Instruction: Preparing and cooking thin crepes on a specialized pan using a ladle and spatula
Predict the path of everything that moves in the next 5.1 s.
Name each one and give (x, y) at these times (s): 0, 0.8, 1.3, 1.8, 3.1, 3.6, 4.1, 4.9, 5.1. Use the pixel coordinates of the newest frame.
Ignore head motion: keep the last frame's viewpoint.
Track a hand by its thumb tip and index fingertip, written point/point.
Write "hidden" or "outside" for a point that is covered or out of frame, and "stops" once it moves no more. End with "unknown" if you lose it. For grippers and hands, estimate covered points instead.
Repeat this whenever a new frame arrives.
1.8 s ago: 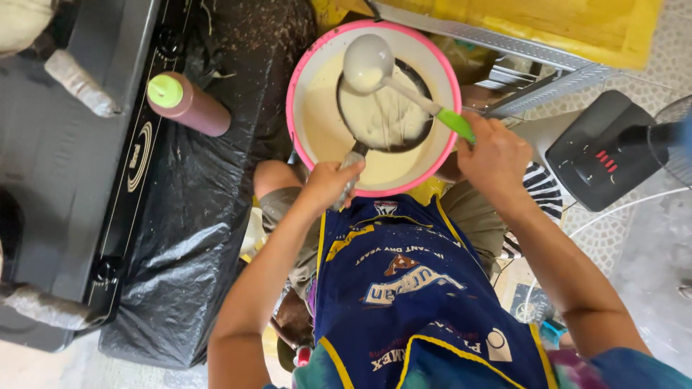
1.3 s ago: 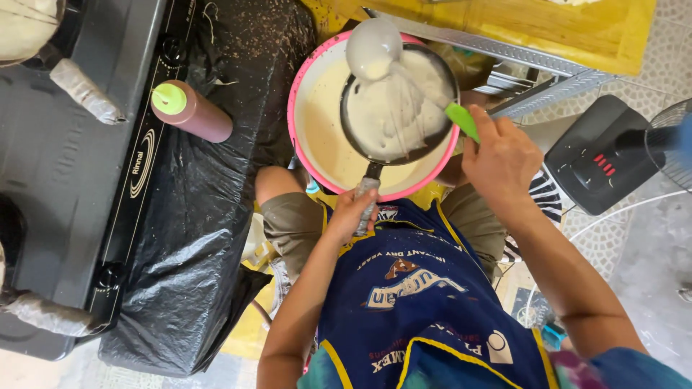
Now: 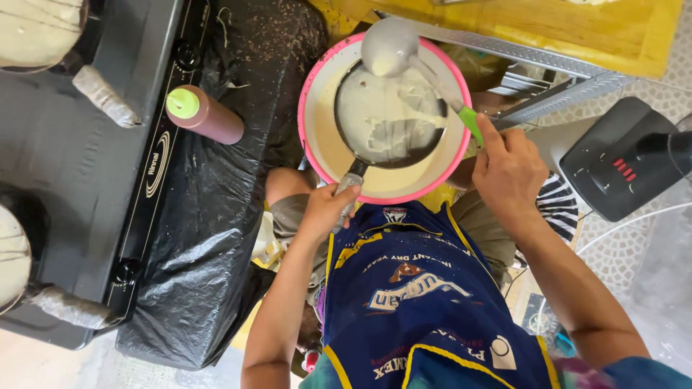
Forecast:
small black crepe pan with wrapped handle: (390, 113) (395, 116) (362, 102) (364, 143) (25, 29) outside stops
small black crepe pan with wrapped handle: (35, 26) (35, 26) (35, 26) (35, 26) outside outside outside outside outside
ladle with green handle: (435, 86) (440, 169) (437, 174) hidden (443, 192) stops
left hand: (356, 187)/(352, 196) (342, 185)/(325, 175) (356, 190)/(349, 192) (372, 225)/(374, 230) (86, 109)/(112, 112) unknown
right hand: (486, 145)/(480, 113) (477, 192)/(464, 178) (458, 188)/(454, 170) (235, 177)/(219, 141) (544, 82)/(514, 64) outside outside outside outside

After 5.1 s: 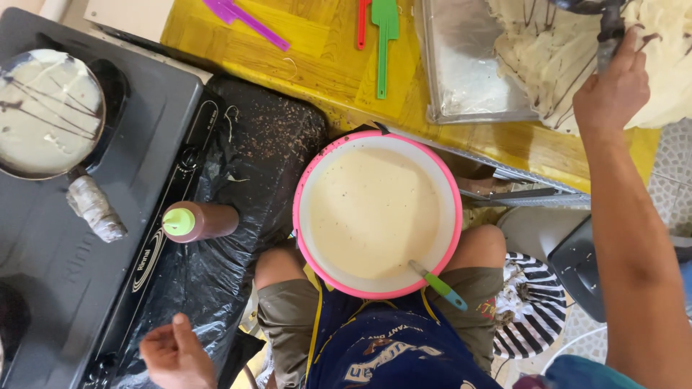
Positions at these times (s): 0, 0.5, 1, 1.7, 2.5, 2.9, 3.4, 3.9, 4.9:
small black crepe pan with wrapped handle: (584, 4) (171, 223) (112, 335) (377, 250) outside (271, 259) (333, 218) (334, 215) (365, 187)
ladle with green handle: (428, 278) (428, 278) (428, 278) (428, 278) (428, 278) (435, 258) (445, 228) (388, 234) (386, 236)
chocolate sauce squeeze bottle with green cap: (202, 220) (215, 217) (228, 214) (426, 280) (183, 276) (186, 256) stops
left hand: (175, 319)/(171, 335) (328, 294)/(315, 285) outside (365, 320)/(360, 335) outside (311, 364)/(289, 356) (313, 291)/(294, 299) (313, 271)/(314, 285) (351, 250)/(357, 266)
right hand: (601, 78)/(636, 29) (319, 266)/(306, 276) (228, 224)/(236, 195) (435, 301)/(439, 259) (200, 290)/(192, 240) (418, 260)/(421, 250) (497, 230)/(501, 228) (462, 250)/(454, 222) (456, 266)/(451, 240)

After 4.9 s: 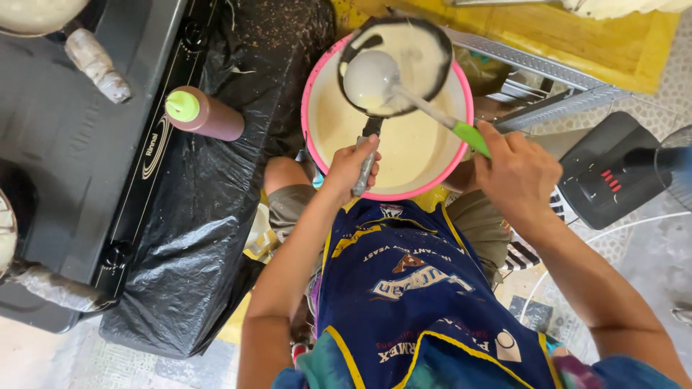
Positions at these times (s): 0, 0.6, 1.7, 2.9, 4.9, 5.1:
small black crepe pan with wrapped handle: (396, 66) (420, 93) (404, 117) (152, 128) hidden hidden
small black crepe pan with wrapped handle: (5, 232) (5, 232) (5, 232) outside outside outside
ladle with green handle: (422, 105) (476, 76) (439, 170) hidden (433, 199) (433, 199)
left hand: (373, 138)/(376, 159) (380, 177)/(374, 189) (342, 182)/(335, 180) (200, 213)/(216, 212) (201, 265)/(200, 273) (209, 256)/(207, 266)
right hand: (484, 149)/(486, 119) (517, 141)/(528, 109) (470, 181)/(475, 176) outside outside outside

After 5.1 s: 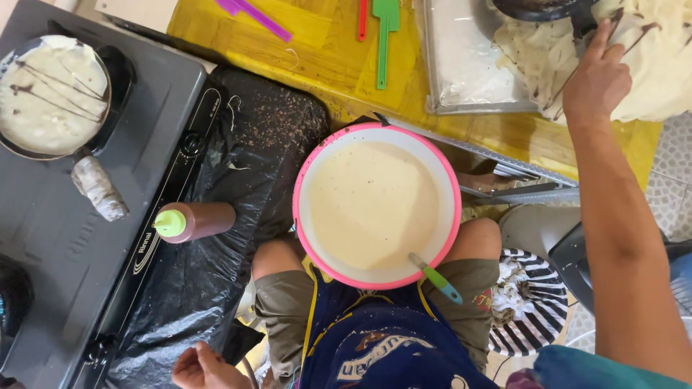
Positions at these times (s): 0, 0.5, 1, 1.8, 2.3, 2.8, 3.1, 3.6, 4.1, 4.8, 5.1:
small black crepe pan with wrapped handle: (537, 6) outside (507, 9) (142, 268) (201, 289) (348, 256) (334, 261) (188, 301) (267, 269) (515, 298) (464, 260)
chocolate sauce squeeze bottle with green cap: (196, 221) (196, 221) (196, 221) (253, 232) (285, 238) (424, 301) (433, 299) (227, 193) (210, 209) stops
left hand: (195, 347)/(193, 357) (201, 338)/(197, 348) (224, 326)/(214, 328) (259, 359)/(259, 349) (253, 378)/outside (333, 335)/(329, 349) (322, 342)/(320, 359) outside outside (438, 383)/outside (404, 361)/(397, 363)
right hand: (593, 66)/(608, 20) (602, 73)/(625, 17) (613, 34)/(612, 2) (273, 267)/(276, 244) (258, 251)/(263, 198) (393, 315)/(411, 272) (395, 319)/(422, 272) (208, 231)/(215, 188) (339, 255)/(341, 253) (614, 335)/(618, 340) (569, 337)/(573, 312)

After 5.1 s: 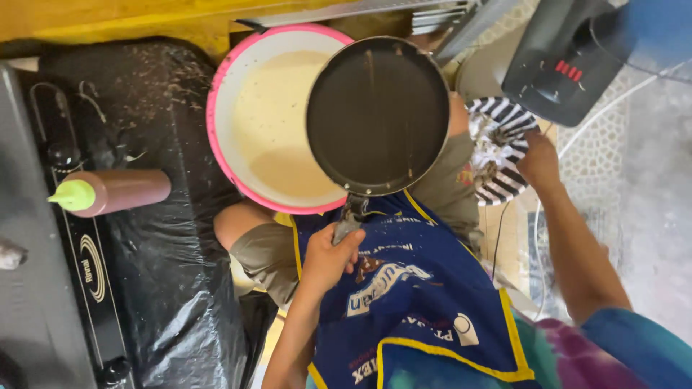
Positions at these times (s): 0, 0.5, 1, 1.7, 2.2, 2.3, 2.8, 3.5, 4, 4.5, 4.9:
small black crepe pan with wrapped handle: (377, 116) (263, 128) (235, 144) (221, 134) (241, 134) (239, 132) (227, 135) (293, 122) (295, 117) (252, 133) (272, 144)
ladle with green handle: (375, 163) (375, 163) (375, 163) (348, 91) (308, 121) (290, 122) (253, 100) (328, 89) (349, 81) (376, 91) (369, 142)
left hand: (359, 234)/(357, 240) (301, 236)/(304, 242) (289, 241)/(292, 254) (256, 217)/(248, 234) (259, 195)/(270, 212) (257, 193)/(269, 210) (275, 207)/(291, 215) (302, 178)/(310, 197) (311, 202)/(315, 215) (277, 215)/(265, 222) (256, 219)/(256, 222)
right hand: (526, 157)/(523, 132) (499, 101)/(504, 94) (445, 76)/(454, 56) (402, 80)/(401, 74) (390, 111)/(376, 89) (377, 122)/(356, 97) (358, 110)/(329, 86) (406, 119)/(397, 91) (421, 113)/(415, 85) (430, 116)/(435, 93) (407, 142)/(404, 128)

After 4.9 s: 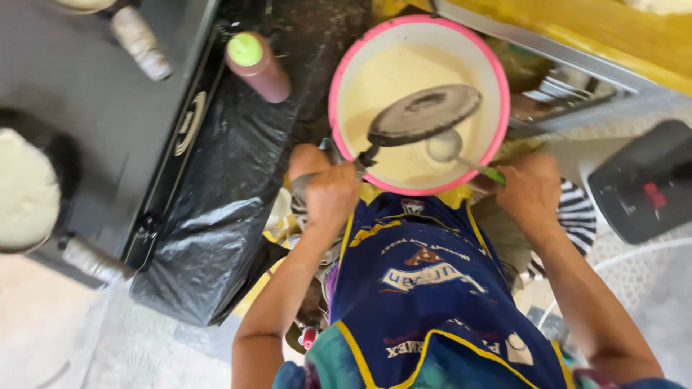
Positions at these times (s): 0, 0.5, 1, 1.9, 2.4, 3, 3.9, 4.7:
small black crepe pan with wrapped handle: (84, 4) (84, 4) (84, 4) outside outside outside hidden (122, 179)
small black crepe pan with wrapped handle: (424, 115) (401, 92) (416, 112) outside outside outside outside hidden
ladle with green handle: (467, 162) (461, 170) (464, 176) (470, 188) (470, 188) (470, 188) (470, 188) hidden
chocolate sauce squeeze bottle with green cap: (258, 68) (258, 68) (258, 68) (258, 68) (258, 68) (258, 68) (258, 68) (250, 89)
left hand: (349, 172)/(348, 174) (367, 169)/(352, 177) (386, 204)/(387, 221) (113, 50)/(145, 58) unknown
right hand: (503, 179)/(503, 167) (477, 182)/(484, 168) (147, 57)/(166, 68) (506, 64)/(462, 58) outside outside unknown

